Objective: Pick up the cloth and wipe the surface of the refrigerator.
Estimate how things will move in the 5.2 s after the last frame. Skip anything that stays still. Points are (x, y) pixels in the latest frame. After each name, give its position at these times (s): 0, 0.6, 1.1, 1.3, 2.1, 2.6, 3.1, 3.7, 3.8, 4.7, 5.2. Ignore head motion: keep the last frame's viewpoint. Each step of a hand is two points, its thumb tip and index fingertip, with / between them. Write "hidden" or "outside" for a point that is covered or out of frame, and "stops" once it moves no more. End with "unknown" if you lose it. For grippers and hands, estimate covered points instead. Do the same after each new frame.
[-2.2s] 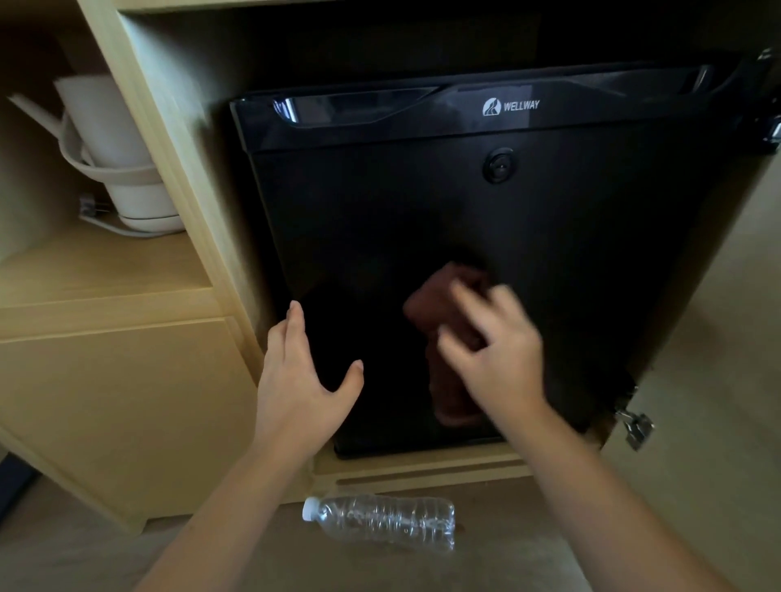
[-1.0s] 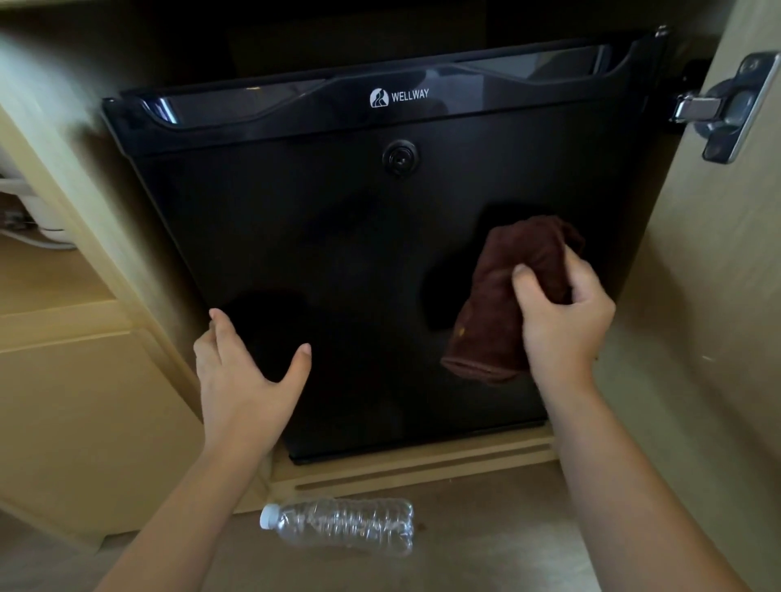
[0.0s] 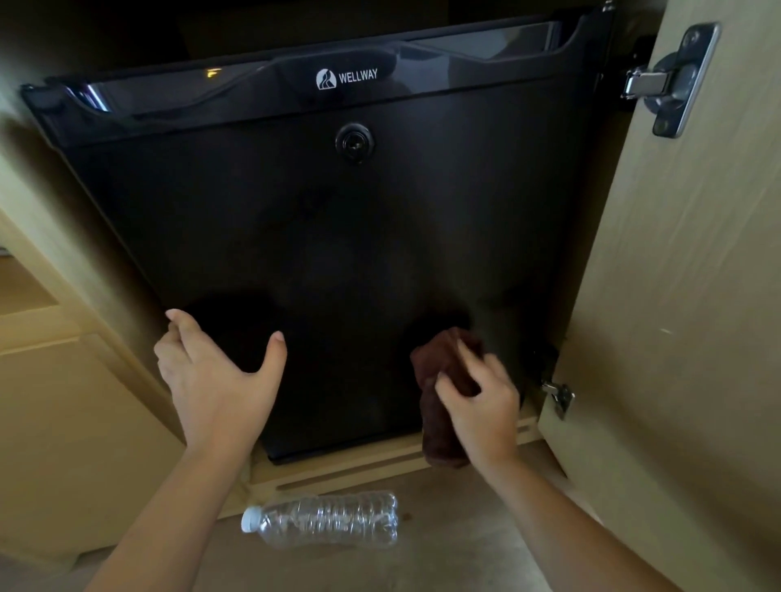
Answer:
dark brown cloth: (444, 391) (488, 387) (504, 390) (516, 348) (498, 396) (420, 406) (380, 373) (303, 344) (297, 347) (318, 452) (294, 454)
left hand: (281, 334)/(175, 303) (276, 338)/(176, 303) (277, 339)/(177, 304) (273, 340)/(176, 304) (267, 346)/(174, 304) (263, 351)/(176, 304) (234, 369)/(177, 312) (237, 414)/(205, 361) (232, 418)/(209, 369) (209, 429)/(202, 385) (242, 427)/(219, 382)
right hand: (438, 372)/(453, 333) (485, 360)/(504, 334) (506, 363)/(524, 340) (519, 317)/(538, 290) (500, 371)/(518, 347) (411, 392)/(428, 361) (381, 355)/(395, 323) (299, 320)/(309, 284) (292, 326)/(303, 289) (306, 449)/(308, 408) (278, 452)/(278, 410)

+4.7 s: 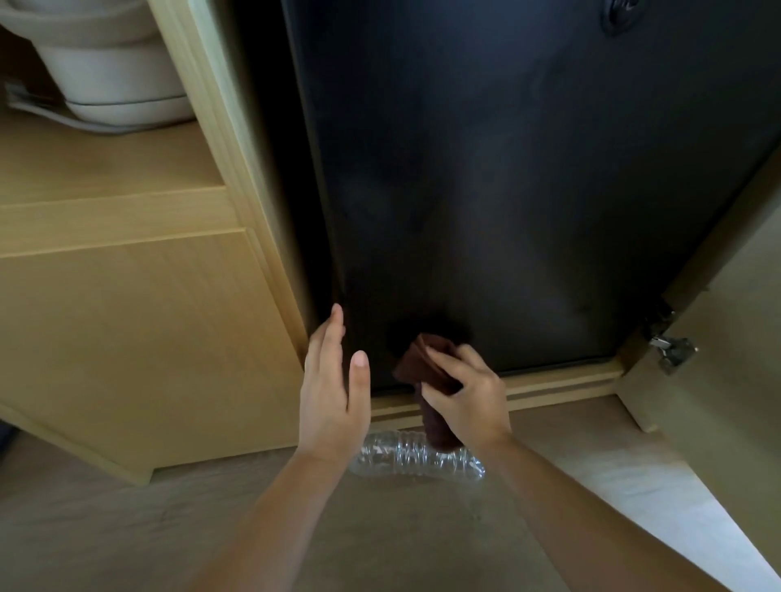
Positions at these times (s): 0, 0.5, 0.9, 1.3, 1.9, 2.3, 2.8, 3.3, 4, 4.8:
dark brown cloth: (432, 386) (411, 386) (523, 354) (617, 345) (627, 358) (515, 383) (597, 382) (567, 386) (450, 376) (568, 296)
left hand: (363, 349)/(341, 303) (385, 351)/(346, 304) (399, 342)/(343, 302) (391, 341)/(343, 302) (388, 345)/(341, 307) (392, 347)/(341, 305) (389, 349)/(341, 304) (386, 349)/(344, 301) (377, 345)/(342, 292) (472, 230)/(439, 182)
right hand: (418, 383)/(420, 342) (393, 382)/(391, 341) (516, 346)/(526, 303) (608, 328)/(632, 290) (626, 336)/(647, 301) (514, 364)/(528, 329) (595, 366)/(614, 333) (563, 369)/(583, 338) (443, 354)/(460, 312) (552, 265)/(566, 194)

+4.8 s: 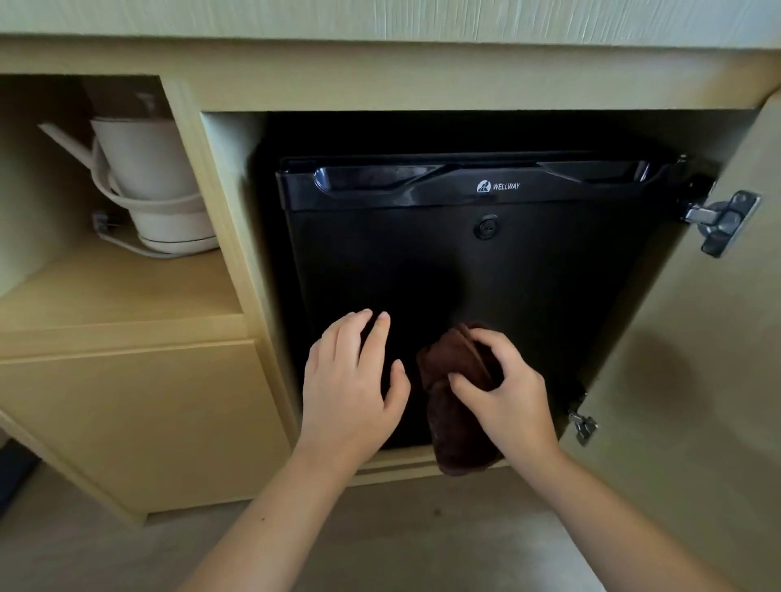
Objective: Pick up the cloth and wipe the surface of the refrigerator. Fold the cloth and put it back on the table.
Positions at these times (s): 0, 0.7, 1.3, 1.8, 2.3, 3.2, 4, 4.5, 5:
dark brown cloth: (458, 397) (545, 239) hidden hidden hidden outside outside outside outside
left hand: (392, 357)/(378, 320) (353, 179)/(328, 186) unknown
right hand: (448, 375)/(459, 329) (524, 221)/(527, 159) unknown

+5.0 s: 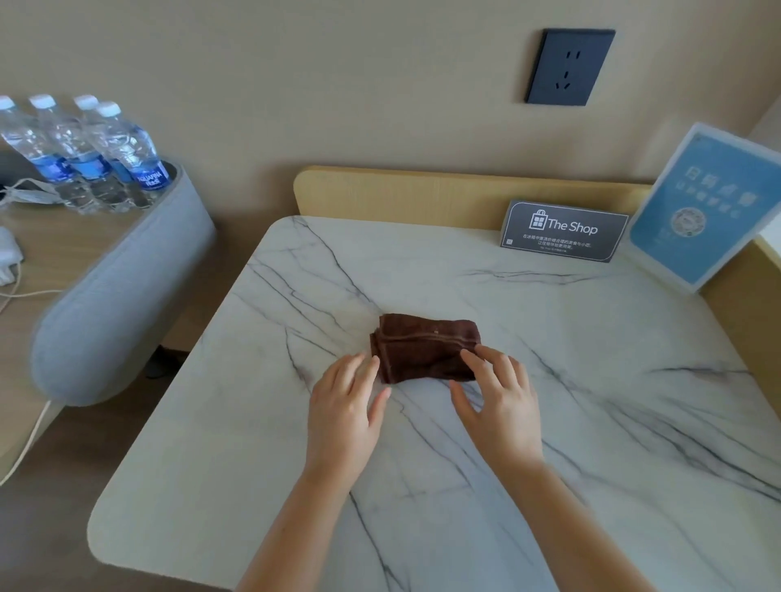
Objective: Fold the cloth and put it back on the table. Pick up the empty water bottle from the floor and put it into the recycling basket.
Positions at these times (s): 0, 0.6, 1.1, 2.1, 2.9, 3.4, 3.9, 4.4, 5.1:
left hand: (384, 384)/(373, 364) outside outside outside outside outside outside outside outside
right hand: (457, 377)/(467, 353) outside outside outside outside outside outside outside outside

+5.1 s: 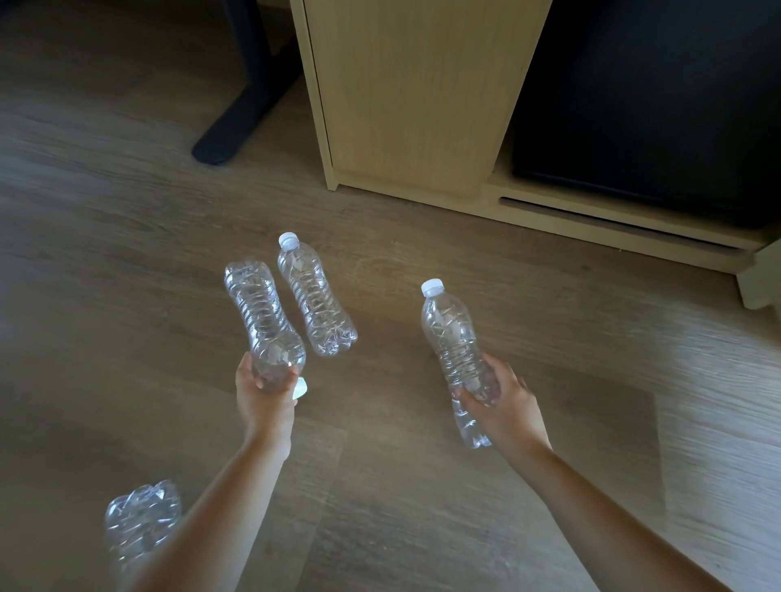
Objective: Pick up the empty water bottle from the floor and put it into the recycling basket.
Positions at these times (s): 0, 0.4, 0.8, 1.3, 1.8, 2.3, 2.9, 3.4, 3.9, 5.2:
empty clear plastic bottle with white cap: (460, 361) (442, 335) (449, 285) outside hidden hidden hidden hidden hidden hidden
empty clear plastic bottle with white cap: (265, 327) (267, 307) (302, 267) (311, 212) hidden hidden hidden hidden hidden hidden
left hand: (296, 365)/(259, 347) (299, 359)/(252, 335) (324, 342)/(272, 295) (290, 281)/(87, 36) unknown
right hand: (456, 389)/(477, 350) (437, 363)/(464, 327) (446, 323)/(475, 281) (708, 152)/(763, 58) unknown

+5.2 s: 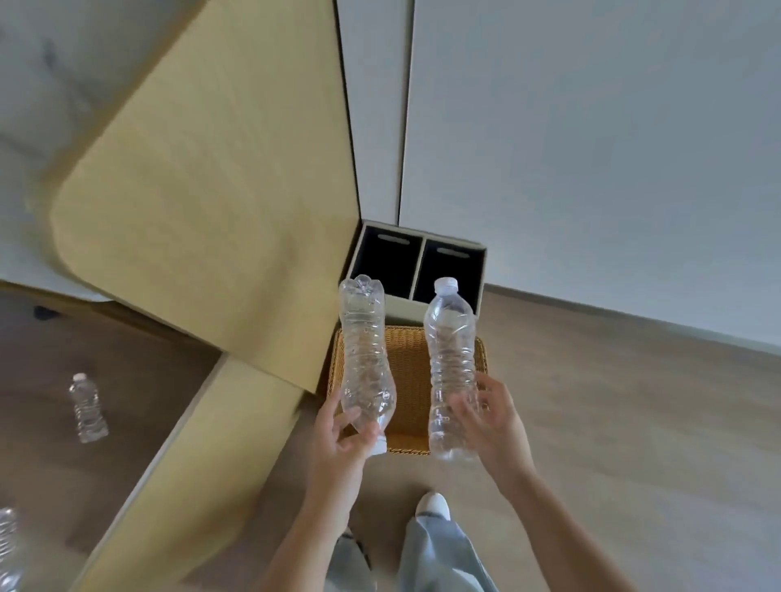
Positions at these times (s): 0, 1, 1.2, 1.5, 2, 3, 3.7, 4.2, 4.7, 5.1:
empty clear plastic bottle with white cap: (451, 369) (408, 393) (403, 395) (404, 391) (395, 391) stops
empty clear plastic bottle with white cap: (366, 361) (369, 388) (372, 386) stops
left hand: (387, 423)/(347, 385) (373, 414)/(359, 397) (376, 411)/(362, 393) (377, 406)/(364, 389) (374, 413)/(362, 394) (381, 412)/(374, 401) (380, 418)/(372, 407) (430, 423)/(415, 407) (402, 526)/(378, 487) outside
right hand: (452, 393)/(470, 370) (408, 404)/(418, 395) (404, 404)/(414, 397) (404, 398)/(413, 394) (392, 399)/(403, 393) (413, 405)/(420, 394) (461, 400)/(466, 380) (521, 402)/(517, 378) (528, 464)/(511, 418) outside/(361, 519)

